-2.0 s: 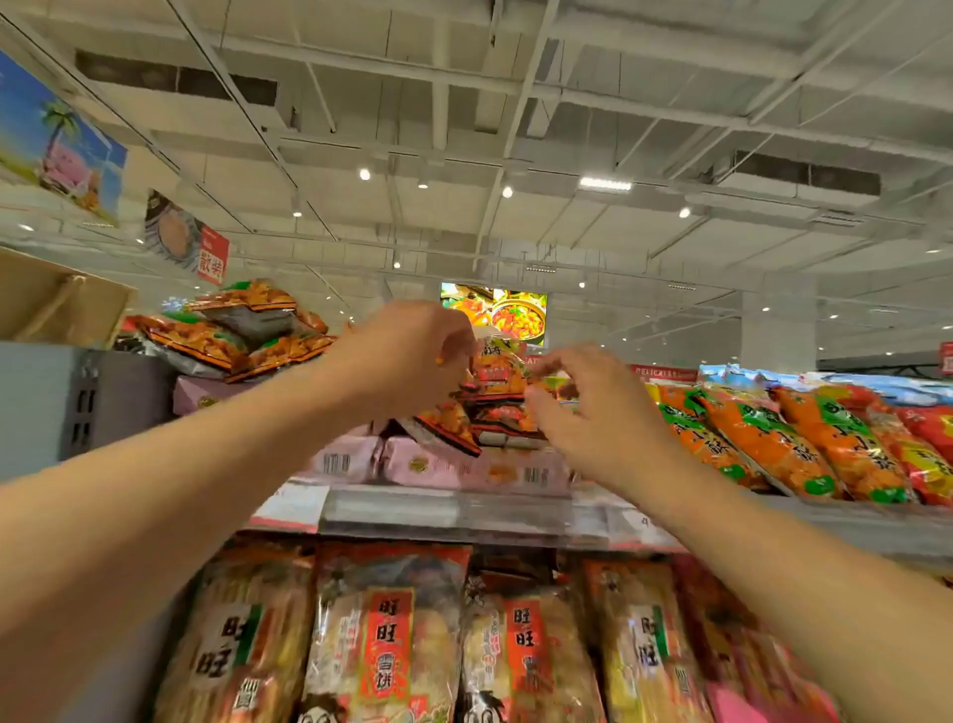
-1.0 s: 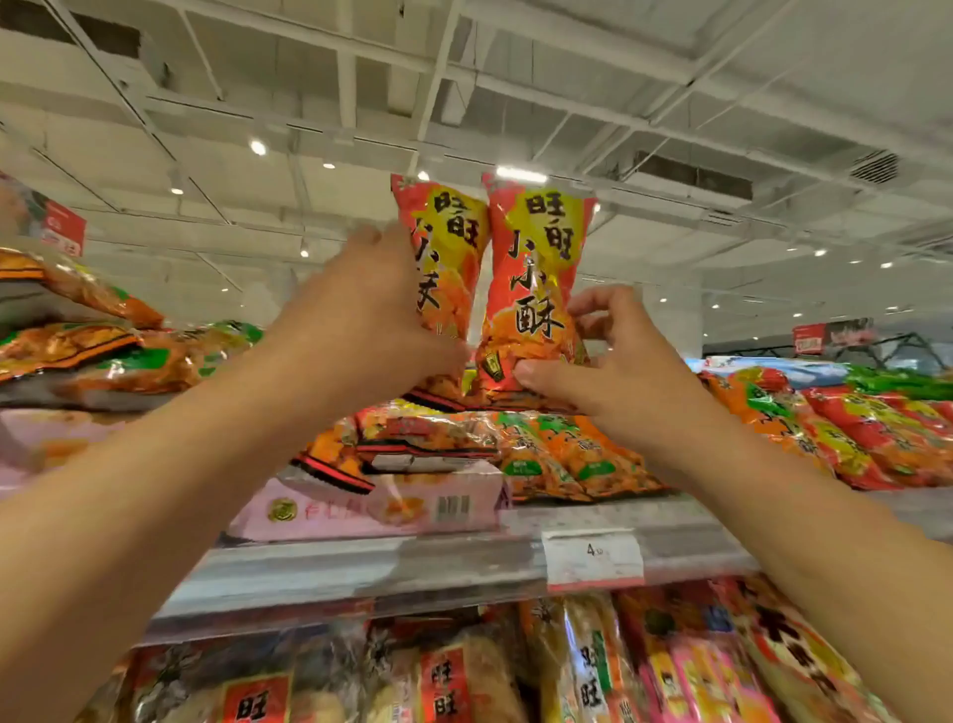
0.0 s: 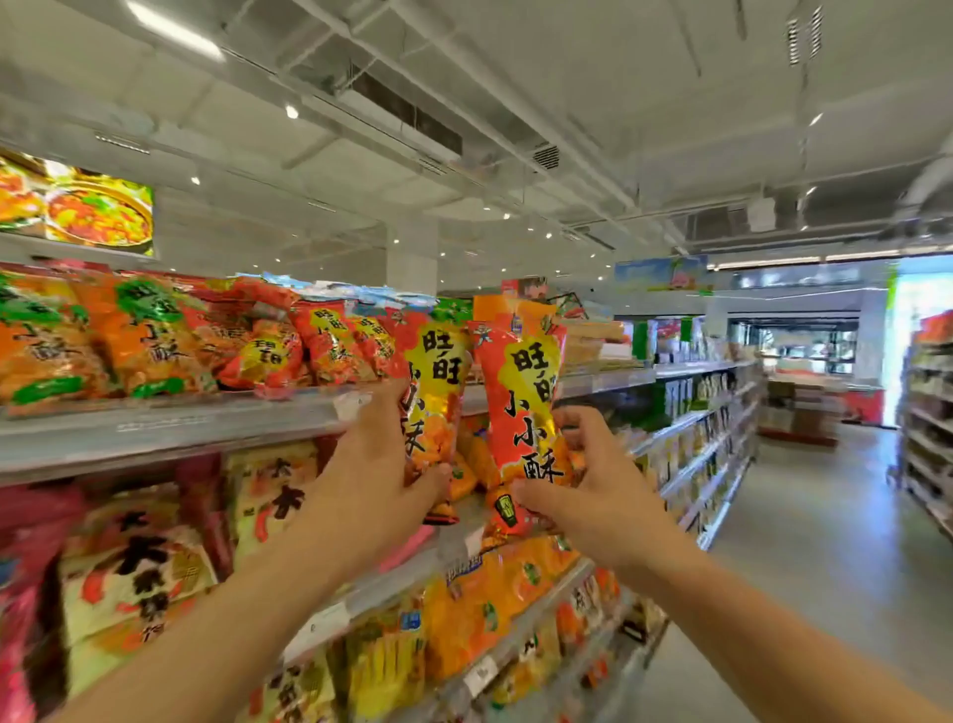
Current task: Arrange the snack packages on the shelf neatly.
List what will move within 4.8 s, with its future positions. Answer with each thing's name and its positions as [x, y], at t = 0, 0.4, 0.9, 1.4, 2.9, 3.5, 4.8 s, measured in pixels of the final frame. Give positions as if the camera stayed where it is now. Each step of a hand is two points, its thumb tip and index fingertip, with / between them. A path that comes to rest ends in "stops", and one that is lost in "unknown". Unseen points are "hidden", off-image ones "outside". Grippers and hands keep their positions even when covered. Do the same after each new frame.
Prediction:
red and yellow snack bag: [427, 410] [428, 343] [426, 323] [445, 342] hidden hidden hidden
red and yellow snack bag: [523, 425] [504, 375] [441, 310] [434, 340] hidden hidden hidden
red and yellow snack bag: outside outside outside outside outside hidden [155, 320]
left hand: [449, 461]/[414, 376] [435, 370]/[398, 322] [423, 346]/[388, 309] [436, 365]/[388, 336] unknown
right hand: [510, 481]/[540, 416] [493, 410]/[513, 370] [437, 337]/[449, 312] [437, 356]/[438, 342] outside unknown

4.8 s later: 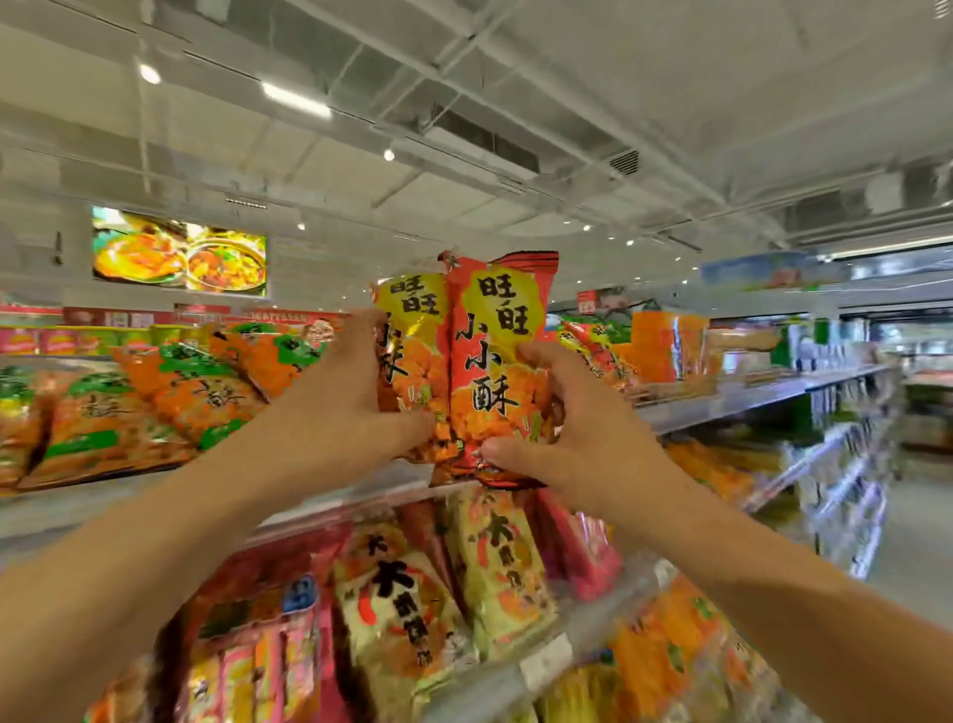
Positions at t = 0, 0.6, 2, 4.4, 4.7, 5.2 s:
red and yellow snack bag: [412, 362] [542, 343] [550, 377] hidden hidden hidden
red and yellow snack bag: [499, 365] [572, 326] [514, 370] stops
left hand: [441, 413]/[408, 318] [554, 382]/[519, 313] [517, 426]/[467, 392] unknown
right hand: [479, 452]/[508, 343] [607, 380]/[609, 317] [576, 414]/[566, 370] unknown

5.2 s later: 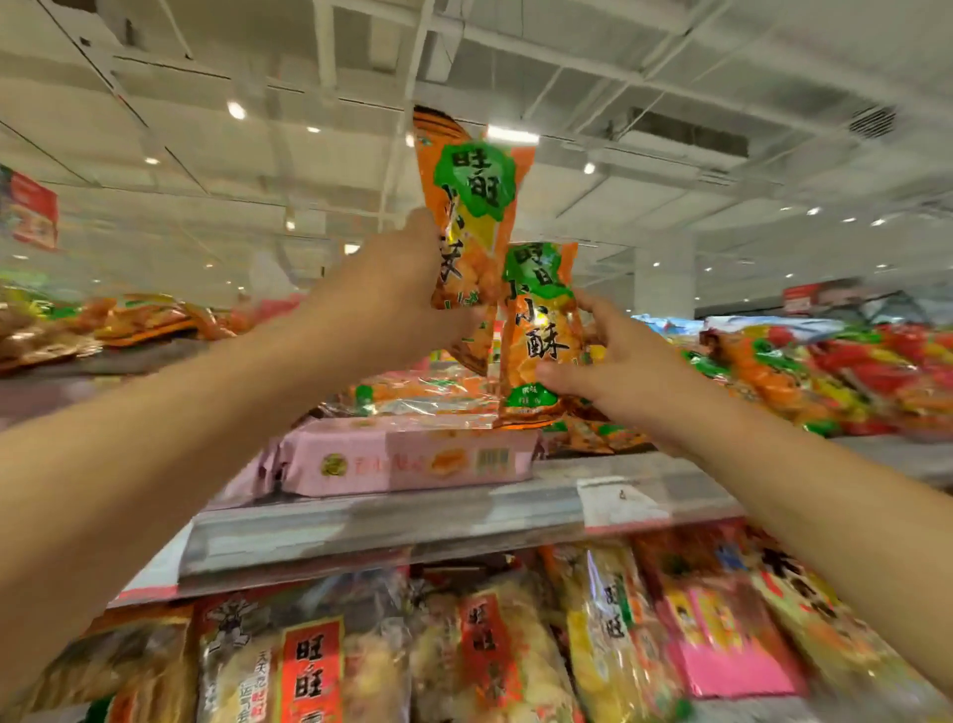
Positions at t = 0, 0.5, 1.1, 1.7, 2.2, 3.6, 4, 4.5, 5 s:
orange and green snack bag: [468, 224] [718, 288] [781, 343] [756, 386] [797, 390] hidden hidden hidden [783, 387]
orange and green snack bag: [538, 331] [782, 370] [845, 356] [794, 389] [820, 391] hidden hidden hidden [820, 382]
orange and green snack bag: hidden hidden hidden hidden hidden hidden outside [27, 293] [393, 281]
orange and green snack bag: [36, 319] [36, 319] [36, 319] [36, 319] [36, 319] [36, 319] outside [102, 299] [464, 290]
left hand: [485, 307]/[438, 256] [732, 370]/[685, 302] [817, 397]/[765, 339] [813, 407]/[732, 363] [830, 411]/[771, 360] [27, 317]/[52, 271] [22, 300]/outside [19, 291]/outside [391, 322]/[353, 274]
right hand: [528, 371]/[557, 292] [814, 414]/[824, 346] [881, 397]/[889, 347] [836, 415]/[832, 362] [875, 429]/[868, 372] [190, 278]/[208, 295] [72, 277]/[145, 331] [129, 292]/[187, 284] [449, 340]/[506, 266]

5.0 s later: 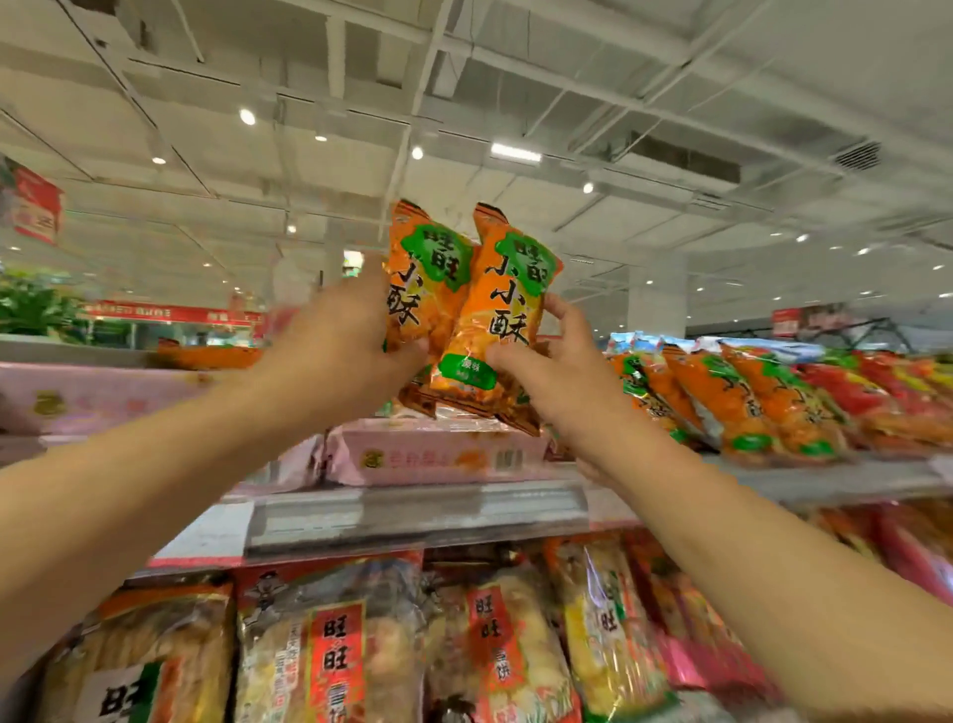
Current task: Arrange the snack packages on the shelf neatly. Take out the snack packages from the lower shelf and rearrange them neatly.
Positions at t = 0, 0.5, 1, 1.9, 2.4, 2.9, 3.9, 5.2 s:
orange and green snack bag: [426, 298] [608, 360] [588, 394] [609, 403] stops
orange and green snack bag: [499, 313] [692, 365] [671, 401] stops
orange-topped senbei rice cracker pack: [137, 671] [137, 671] [137, 671] [137, 671] [137, 671] [137, 671] [137, 671] outside
left hand: [429, 335]/[398, 293] [638, 394]/[605, 360] [654, 426]/[618, 386] [676, 418]/[641, 371] [654, 493]/[625, 449] outside outside outside
right hand: [482, 353]/[526, 291] [696, 414]/[722, 350] [686, 421]/[697, 379] [712, 425]/[711, 381] [737, 497]/[717, 453] outside/[561, 705] outside outside/[386, 659]

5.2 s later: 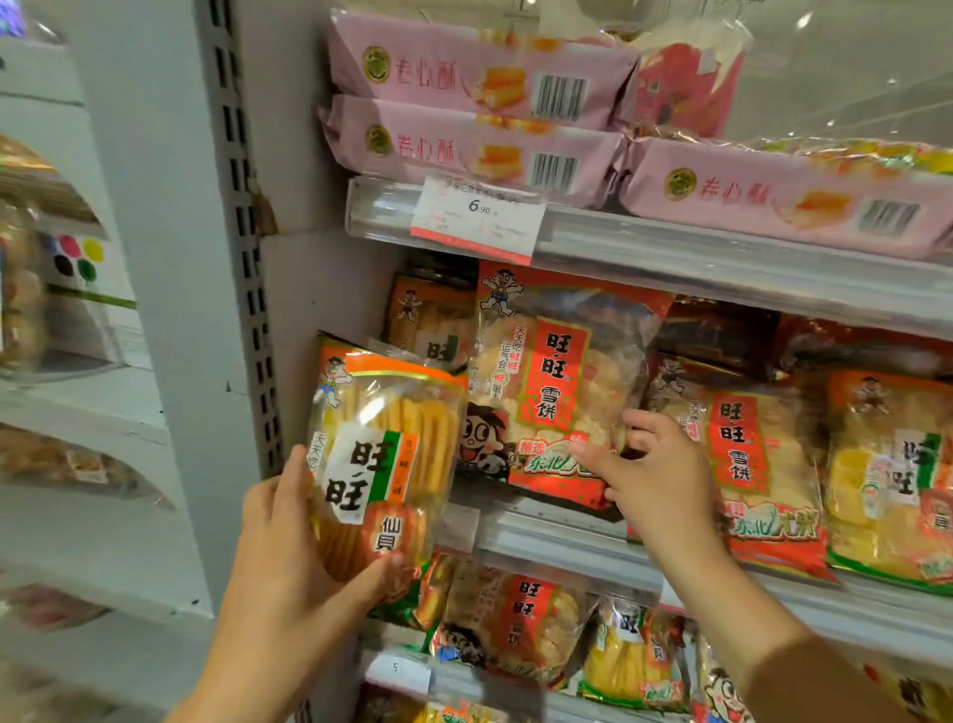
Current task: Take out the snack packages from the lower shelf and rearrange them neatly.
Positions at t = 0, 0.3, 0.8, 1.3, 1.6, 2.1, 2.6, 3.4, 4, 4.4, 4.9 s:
orange-topped senbei rice cracker pack: [380, 477] [359, 508] [376, 523] [419, 380] [437, 382] [498, 411] [422, 363] [421, 386] stops
red snow rice cracker pack: [557, 380] [452, 374] [447, 368] [586, 407] [572, 413] [605, 424] [575, 416] [650, 388] outside outside outside
orange-topped senbei rice cracker pack: [893, 474] [893, 474] [893, 474] [893, 474] [893, 474] [893, 474] [893, 474] [893, 474] [867, 460] [864, 455] [780, 421]
left hand: [404, 564]/[306, 438] [371, 613]/[273, 475] [393, 625]/[297, 479] [440, 454]/[378, 389] [460, 464]/[407, 371] [525, 499]/[476, 397] [452, 424]/[396, 404] [586, 483]/[578, 423] [926, 521]/[860, 443] [943, 552]/[866, 436] [822, 481]/[748, 398]
right hand: [566, 441]/[613, 413] [474, 437]/[515, 406] [470, 436]/[508, 406] [615, 458]/[652, 432] [595, 467]/[633, 442] [908, 541]/[919, 516] [577, 472]/[642, 438] [662, 440]/[707, 408] outside outside outside

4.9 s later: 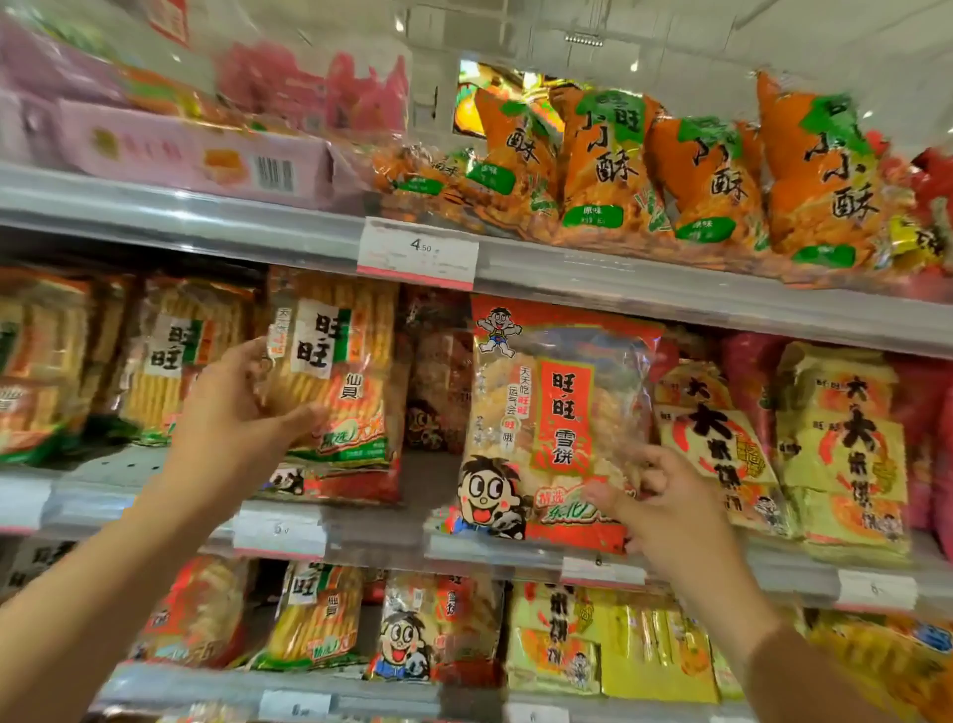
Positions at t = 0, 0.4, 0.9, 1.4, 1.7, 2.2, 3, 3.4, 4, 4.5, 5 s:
red snow rice cracker pack: [560, 422] [475, 395] [470, 408] [473, 410] [467, 405] [458, 408] stops
orange-topped senbei rice cracker pack: [331, 365] [230, 360] [257, 379] [274, 395] [276, 409] [146, 403] [124, 370] [132, 371] [118, 374] hidden hidden
left hand: [331, 409]/[278, 343] [226, 412]/[178, 348] [248, 427]/[205, 356] [262, 449]/[216, 370] [263, 465]/[212, 385] [137, 469]/[106, 380] [102, 420]/[93, 356] [92, 473]/[128, 410] [287, 577]/[330, 522] [579, 641]/[604, 558] [628, 511]/[610, 445]
right hand: [582, 489]/[612, 445] [489, 436]/[521, 420] [490, 441]/[528, 423] [486, 449]/[524, 439] [445, 448]/[483, 401] [192, 452]/[217, 425] [176, 411]/[221, 395] [170, 420]/[220, 383] [444, 611]/[449, 585] [797, 695]/[768, 663] [730, 543]/[732, 506]

